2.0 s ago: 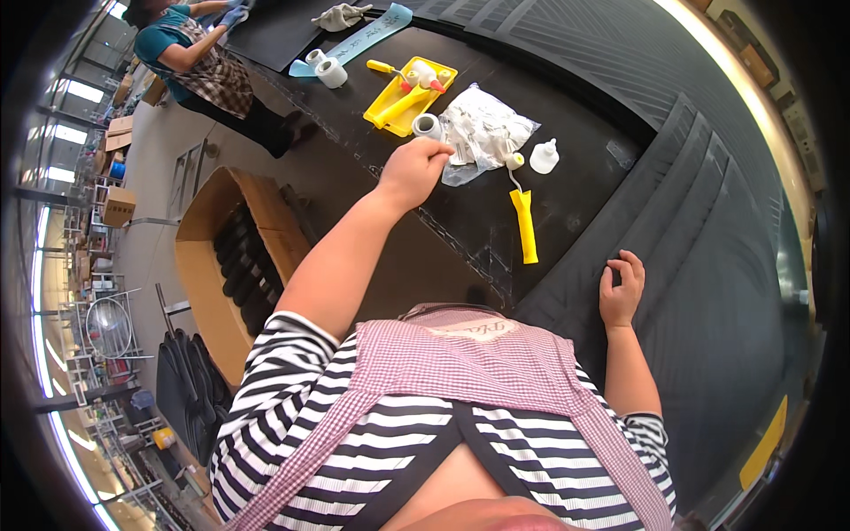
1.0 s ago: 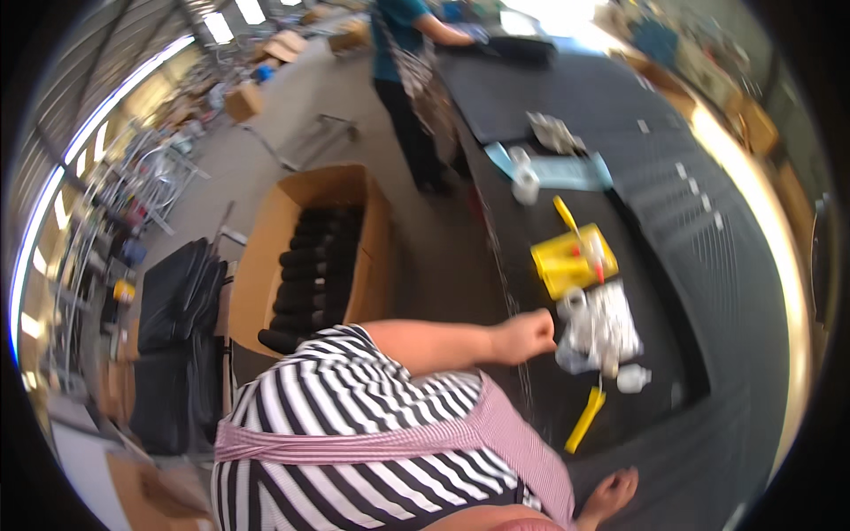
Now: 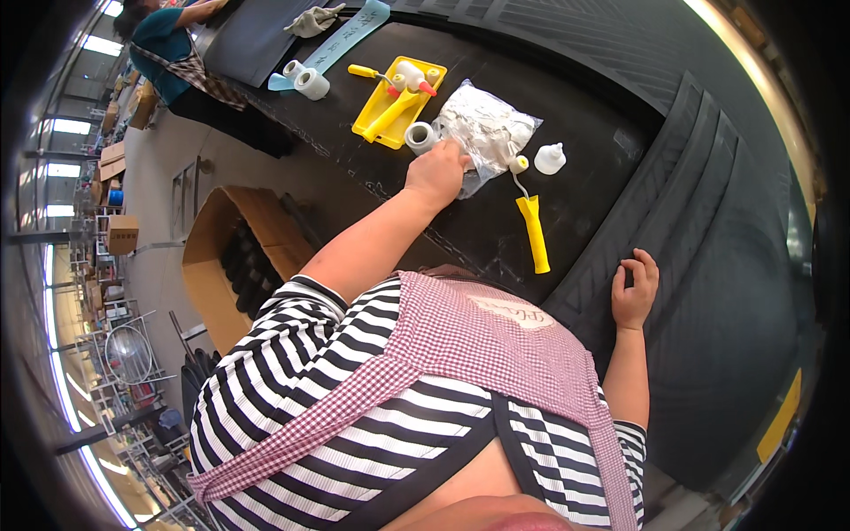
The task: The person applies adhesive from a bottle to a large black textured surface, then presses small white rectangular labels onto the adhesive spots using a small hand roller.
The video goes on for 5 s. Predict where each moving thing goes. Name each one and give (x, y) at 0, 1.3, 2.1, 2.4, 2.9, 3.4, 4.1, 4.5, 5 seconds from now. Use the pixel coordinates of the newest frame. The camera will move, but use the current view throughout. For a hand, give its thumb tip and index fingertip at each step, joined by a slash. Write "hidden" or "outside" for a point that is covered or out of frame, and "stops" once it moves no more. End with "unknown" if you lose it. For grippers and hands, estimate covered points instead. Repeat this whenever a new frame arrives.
white plastic glue bottle: (550, 159) (550, 159) (550, 159) (550, 159) (550, 159) (550, 159) (550, 159) (550, 159) (597, 151)
small stack of white labels: hidden hidden (464, 196) (492, 219) (480, 240) (485, 237) (485, 235) (483, 241) (461, 263)
left hand: (461, 160)/(455, 153) (457, 165)/(455, 161) (465, 213)/(465, 205) (487, 240)/(487, 232) (476, 247)/(468, 238) (481, 244)/(482, 219) (488, 248)/(491, 249) (484, 254)/(489, 255) (466, 274)/(469, 277)
right hand: (625, 268)/(628, 264) (625, 267)/(628, 263) (614, 256)/(613, 250) (510, 215)/(503, 213) (490, 229)/(488, 232) (489, 236)/(490, 235) (490, 242)/(490, 237) (555, 170)/(572, 154) (590, 155)/(590, 135)

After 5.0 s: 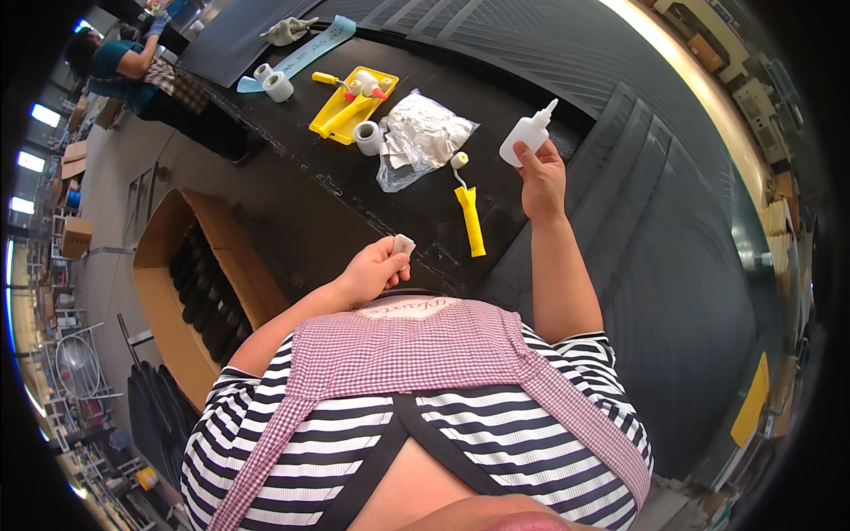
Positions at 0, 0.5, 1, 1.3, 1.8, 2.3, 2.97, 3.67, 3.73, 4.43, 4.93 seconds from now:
white plastic glue bottle: (526, 138) (575, 223) (641, 298) (663, 317) (673, 283) (667, 262) (668, 258) (665, 262) stops
small stack of white labels: (402, 246) (406, 285) (445, 285) (498, 286) (532, 300) stops
left hand: (407, 256)/(410, 260) (405, 298)/(406, 301) (447, 296)/(445, 300) (497, 295)/(498, 298) (529, 302)/(531, 299) stops
right hand: (520, 143)/(521, 129) (584, 230)/(575, 207) (650, 304)/(638, 286) (672, 321)/(663, 301) (673, 269)/(666, 272) (660, 252)/(656, 255) (662, 249)/(657, 250) (658, 253)/(653, 255) stops

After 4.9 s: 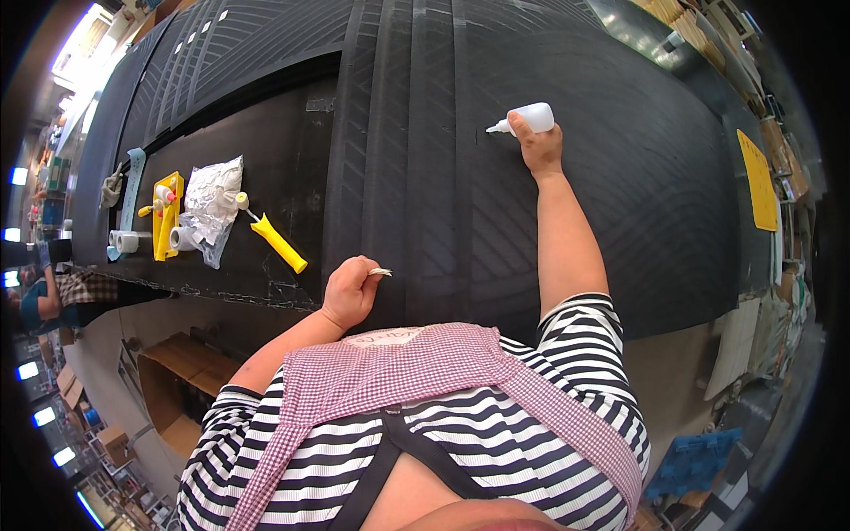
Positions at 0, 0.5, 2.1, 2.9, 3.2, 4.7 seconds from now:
white plastic glue bottle: (527, 119) (528, 130) (521, 114) (524, 118) (523, 126) (581, 156)
small stack of white labels: (380, 272) hidden (380, 272) (380, 271) (380, 271) (396, 235)
right hand: (513, 113)/(515, 117) (513, 124)/(516, 126) (506, 108)/(511, 112) (510, 113)/(511, 116) (510, 121)/(512, 126) (415, 237)/(418, 236)

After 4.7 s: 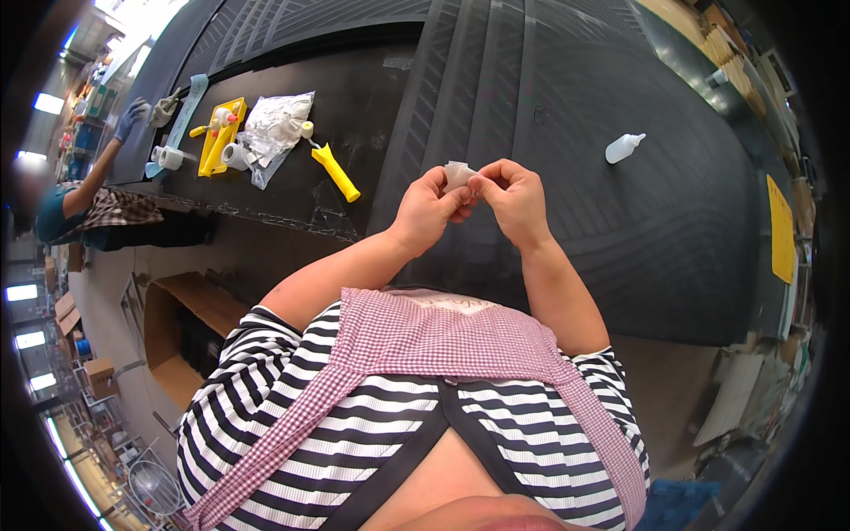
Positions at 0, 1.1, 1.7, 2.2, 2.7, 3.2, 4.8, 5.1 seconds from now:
small yellow-handled roller: (331, 165) (331, 165) (331, 165) (331, 165) (331, 165) (331, 165) (569, 177) (546, 148)
small stack of white labels: (457, 175) (440, 185) (439, 201) (438, 202) (438, 203) (438, 202) (446, 199) (445, 200)
single white rectangular label: hidden (545, 174) (537, 133) (538, 119) stops
left hand: (468, 184)/(468, 183) (440, 188)/(444, 187) (438, 204)/(441, 202) stops
right hand: (474, 179)/(476, 180) (549, 173)/(551, 158) (548, 126)/(548, 123) (545, 112)/(546, 112) (543, 111)/(545, 112) (541, 120)/(540, 110) (556, 195)/(576, 166) (541, 169)/(553, 140)

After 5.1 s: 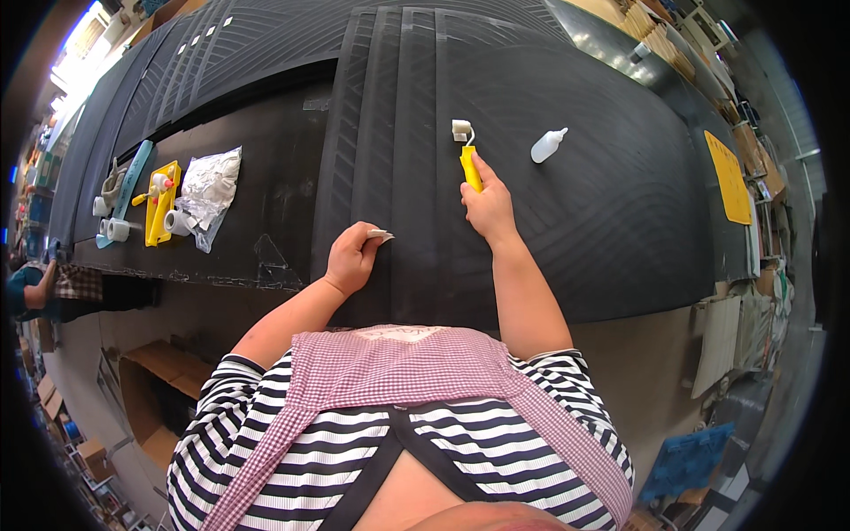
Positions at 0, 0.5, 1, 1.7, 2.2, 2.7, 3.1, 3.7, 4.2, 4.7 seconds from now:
small yellow-handled roller: (470, 163) (469, 146) (471, 168) (462, 220) (367, 221) (302, 237) (308, 261) (278, 367) (302, 389) (314, 381)
small stack of white labels: (380, 235) (380, 236) (381, 236) (379, 235) (392, 255) (326, 254) (333, 283) (300, 380) (322, 398) (338, 391)
left hand: (379, 239)/(381, 237) (380, 240)/(381, 238) (378, 239)/(380, 237) (379, 239)/(381, 237) (387, 249)/(396, 242) (331, 254)/(333, 249) (335, 287)/(339, 275) (302, 373)/(311, 372) (326, 397)/(333, 387) (342, 387)/(345, 382)
right hand: (468, 184)/(476, 153) (471, 163)/(475, 136) (473, 191)/(478, 161) (463, 240)/(465, 215) (374, 259)/(383, 230) (487, 211)/(485, 201) (489, 215)/(488, 210) (487, 208)/(487, 204) (483, 201)/(484, 199) (485, 199)/(486, 198)

